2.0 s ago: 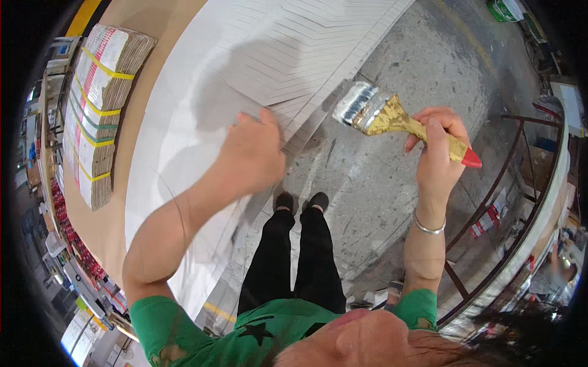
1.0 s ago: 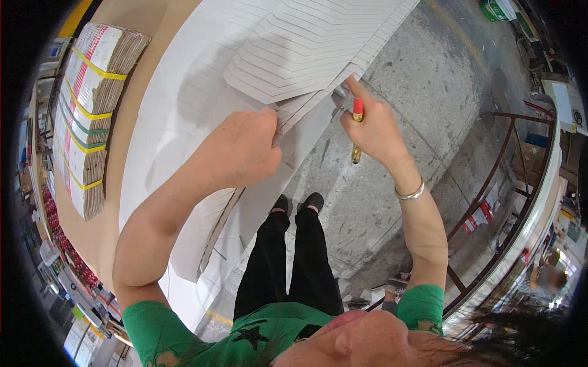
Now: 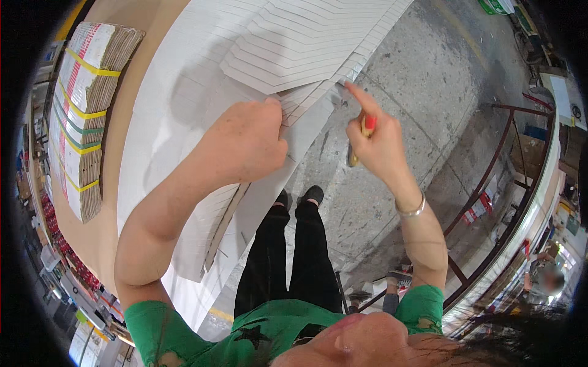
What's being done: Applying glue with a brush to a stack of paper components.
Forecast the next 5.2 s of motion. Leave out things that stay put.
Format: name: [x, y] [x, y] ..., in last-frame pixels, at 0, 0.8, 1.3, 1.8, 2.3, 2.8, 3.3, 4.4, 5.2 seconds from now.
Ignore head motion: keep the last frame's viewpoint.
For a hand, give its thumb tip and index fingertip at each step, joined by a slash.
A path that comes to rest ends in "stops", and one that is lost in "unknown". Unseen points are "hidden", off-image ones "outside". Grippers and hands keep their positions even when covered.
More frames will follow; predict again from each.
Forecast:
yellow glue brush with red tip: [363, 138] [349, 136] [350, 132] [351, 123] [357, 175] [423, 134] [412, 104] [374, 159] [345, 201]
left hand: [268, 135]/[263, 128] [268, 135]/[263, 130] [269, 135]/[263, 129] [270, 135]/[262, 129] [283, 144]/[269, 113] [275, 136]/[265, 121] [267, 135]/[265, 130] [277, 135]/[274, 128] [288, 136]/[281, 137]
right hand: [355, 127]/[350, 92] [341, 132]/[334, 90] [341, 124]/[336, 88] [341, 115]/[338, 82] [352, 162]/[345, 141] [451, 138]/[441, 140] [433, 96]/[423, 101] [389, 150]/[392, 157] [363, 194]/[367, 196]

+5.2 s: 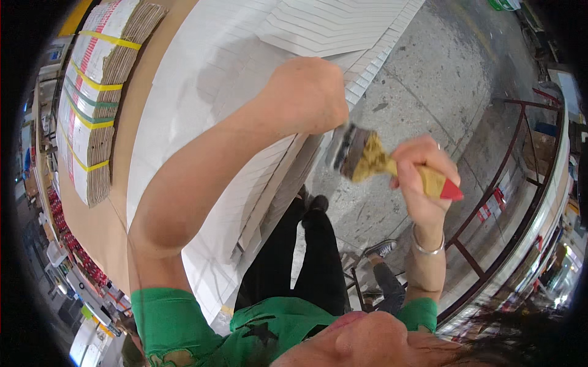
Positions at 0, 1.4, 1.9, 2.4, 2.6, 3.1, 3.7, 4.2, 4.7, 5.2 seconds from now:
yellow glue brush with red tip: [389, 165] [385, 154] [341, 229] [315, 246] [323, 239] [349, 290] [329, 272] [310, 247] [298, 270] [270, 307]
fanned stack of white die-cut paper sheets: [308, 50] [262, 126] [259, 134] [255, 139] [254, 142] [235, 199] [229, 197] [229, 207] [226, 212] [224, 217]
left hand: [325, 100]/[316, 103] [254, 193]/[247, 171] [258, 192]/[252, 176] [262, 192]/[256, 182] [265, 195]/[261, 191] [265, 239]/[231, 216] [239, 245]/[224, 217] [223, 256]/[219, 234] [228, 253]/[225, 239] [232, 253]/[227, 244]
right hand: [407, 156]/[411, 159] [402, 156]/[400, 162] [351, 219]/[353, 223] [324, 244]/[325, 243] [330, 250]/[333, 250] [369, 293]/[365, 292] [354, 276]/[344, 273] [325, 245]/[325, 247] [304, 274]/[307, 279] [271, 303]/[275, 307]

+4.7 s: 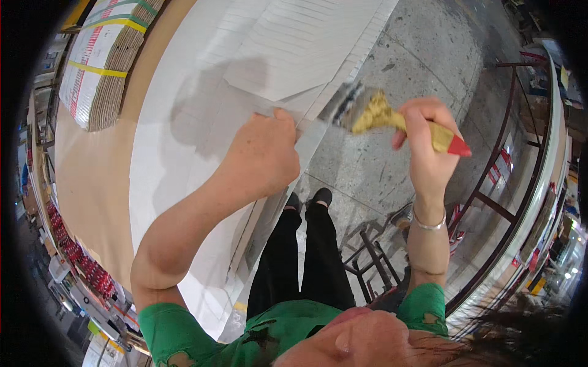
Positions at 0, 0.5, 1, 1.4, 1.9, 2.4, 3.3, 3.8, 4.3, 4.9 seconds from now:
yellow glue brush with red tip: [390, 117] [356, 196] [350, 189] [357, 229] [369, 253] [364, 231] [334, 203] [312, 262] [299, 265] [301, 279]
fanned stack of white die-cut paper sheets: [285, 88] [283, 91] [280, 92] [278, 93] [247, 162] [247, 166] [244, 171] [239, 176] [234, 184] [233, 185]
left hand: [281, 150]/[276, 132] [287, 146]/[280, 135] [287, 146]/[281, 144] [290, 143]/[281, 139] [263, 219]/[228, 189] [261, 225]/[238, 191] [245, 225]/[240, 210] [250, 223]/[243, 212] [250, 226]/[246, 217] [250, 221]/[248, 217]
right hand: [398, 123]/[403, 128] [358, 186]/[364, 190] [359, 187]/[366, 189] [362, 228]/[368, 230] [384, 247]/[381, 251] [389, 231]/[383, 229] [349, 202]/[349, 208] [317, 253]/[317, 257] [308, 259]/[311, 263] [307, 273]/[311, 275]

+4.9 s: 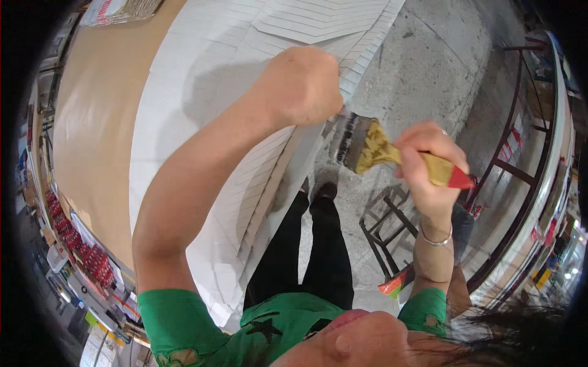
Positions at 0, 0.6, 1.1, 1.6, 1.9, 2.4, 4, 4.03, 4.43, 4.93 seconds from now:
yellow glue brush with red tip: [396, 153] [418, 208] [397, 199] [368, 184] [371, 182] [351, 185] [364, 269] [364, 269] [342, 269] [321, 252]
fanned stack of white die-cut paper sheets: [308, 41] [268, 125] [261, 126] [261, 132] [257, 136] [261, 132] [249, 174] [247, 183] [229, 200] [228, 216]
left hand: [321, 89]/[314, 91] [284, 178]/[247, 157] [274, 187]/[250, 161] [259, 185]/[253, 176] [260, 188]/[254, 191] [267, 188]/[258, 179] [286, 216]/[251, 200] [283, 227]/[249, 211] [247, 243]/[225, 222] [236, 249]/[229, 243]
right hand: [406, 140]/[412, 142] [438, 206]/[433, 207] [420, 196]/[414, 198] [379, 168]/[380, 170] [385, 168]/[385, 170] [369, 194]/[368, 197] [382, 272]/[378, 271] [381, 270]/[377, 270] [361, 271]/[358, 271] [330, 245]/[329, 248]

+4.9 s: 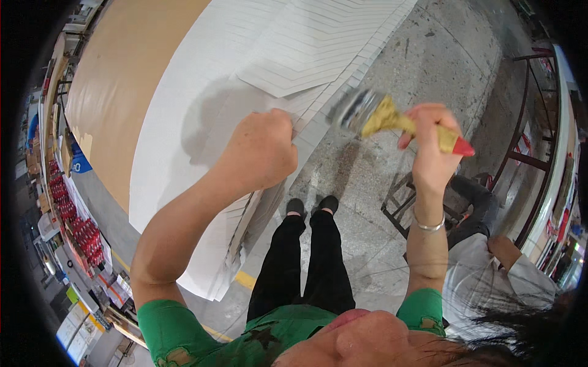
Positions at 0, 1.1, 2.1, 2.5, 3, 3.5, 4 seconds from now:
yellow glue brush with red tip: [402, 123] [355, 200] [359, 232] [338, 204] [327, 202] [320, 226] [306, 251]
fanned stack of white die-cut paper sheets: [287, 88] [279, 87] [244, 154] [244, 160] [243, 162] stops
left hand: [282, 140]/[274, 134] [288, 139]/[280, 136] [242, 205]/[228, 183] [241, 215]/[234, 206] [243, 217]/[237, 210] [245, 218]/[241, 210] [246, 216]/[242, 214]
right hand: [413, 109]/[413, 114] [365, 190]/[369, 192] [385, 231]/[379, 232] [360, 193]/[356, 193] [341, 202]/[339, 205] [323, 236]/[327, 238] [307, 258]/[312, 259]

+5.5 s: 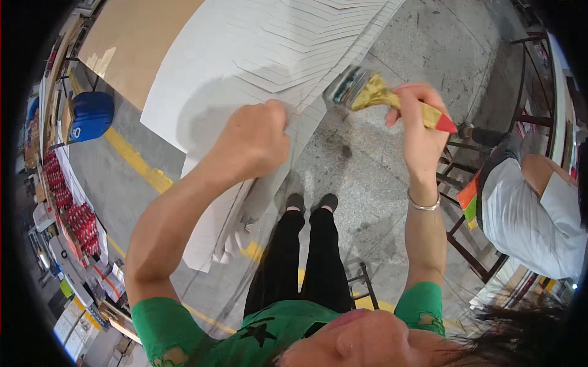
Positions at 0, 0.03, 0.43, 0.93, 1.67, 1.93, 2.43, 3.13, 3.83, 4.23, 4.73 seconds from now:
yellow glue brush with red tip: [390, 98] [385, 103] [381, 136] [357, 160] [345, 169] [353, 166] [379, 219] [331, 186] [330, 206] [310, 221] [357, 240]
fanned stack of white die-cut paper sheets: [285, 73] [285, 73] [285, 74] [284, 75] [283, 74] [284, 77] [247, 120] [252, 117] [249, 117] [248, 119] [243, 122]
left hand: [277, 134]/[266, 122] [277, 135]/[266, 124] [278, 134]/[272, 125] [283, 136]/[274, 125] [280, 132]/[277, 134] [287, 132]/[278, 125] [261, 173]/[249, 135] [250, 181]/[253, 138] [254, 180]/[256, 154] [253, 178]/[256, 154] [266, 182]/[255, 148]
right hand: [403, 93]/[401, 96] [401, 98]/[398, 101] [388, 121]/[390, 126] [365, 152]/[368, 152] [353, 176]/[357, 177] [375, 167]/[373, 168] [402, 217]/[397, 217] [343, 185]/[344, 185] [331, 211]/[335, 213] [321, 217]/[323, 218] [376, 247]/[373, 245]

